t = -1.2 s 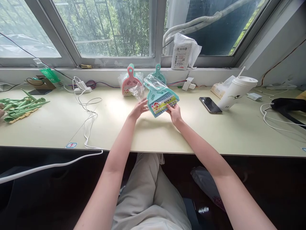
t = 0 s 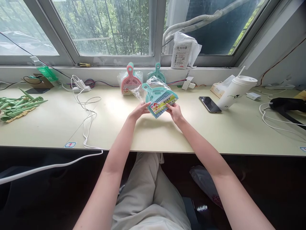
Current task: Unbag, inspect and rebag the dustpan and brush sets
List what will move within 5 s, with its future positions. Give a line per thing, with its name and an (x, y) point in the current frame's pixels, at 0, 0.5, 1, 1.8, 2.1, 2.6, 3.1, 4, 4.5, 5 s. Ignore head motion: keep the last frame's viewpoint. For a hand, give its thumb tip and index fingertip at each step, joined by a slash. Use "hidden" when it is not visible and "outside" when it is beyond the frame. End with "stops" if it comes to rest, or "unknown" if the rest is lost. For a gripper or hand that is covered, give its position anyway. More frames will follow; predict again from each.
teal dustpan and brush set: (161, 100) (163, 97) (161, 98) (166, 96) (164, 96) (164, 96) (161, 96) (156, 100) (158, 102) (161, 104)
clear plastic bag: (150, 88) (154, 88) (153, 89) (165, 93) (164, 96) (163, 96) (161, 97) (155, 101) (157, 103) (160, 105)
left hand: (151, 103)/(154, 102) (160, 108)/(162, 103) (156, 103)/(158, 99) (163, 106)/(161, 99) (161, 107)/(159, 100) (162, 107)/(162, 102) (157, 104)/(157, 100) (148, 106)/(152, 105) (153, 108)/(156, 109) (153, 103)/(159, 108)
right hand: (165, 102)/(167, 102) (168, 101)/(170, 101) (166, 102)/(169, 101) (169, 101)/(172, 100) (168, 102)/(170, 101) (169, 103)/(170, 101) (172, 97)/(170, 101) (172, 101)/(171, 102) (173, 103)/(173, 102) (172, 104)/(171, 102)

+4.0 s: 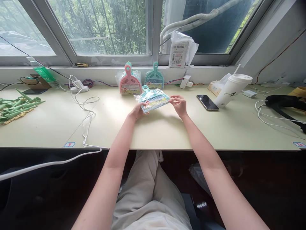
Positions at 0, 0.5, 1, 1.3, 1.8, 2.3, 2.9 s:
teal dustpan and brush set: (154, 99) (156, 101) (160, 103) (159, 101) (157, 98) (153, 98) (131, 93)
clear plastic bag: (153, 100) (156, 102) (159, 104) (159, 103) (157, 100) (153, 100) (131, 94)
left hand: (146, 105)/(150, 104) (151, 107)/(155, 108) (152, 102)/(158, 107) (154, 109)/(153, 104) unknown
right hand: (170, 100)/(169, 101) (171, 101)/(171, 100) (170, 103)/(169, 101) (171, 103)/(171, 100) (164, 106)/(168, 99) (161, 104)/(164, 102) (143, 100)/(143, 98)

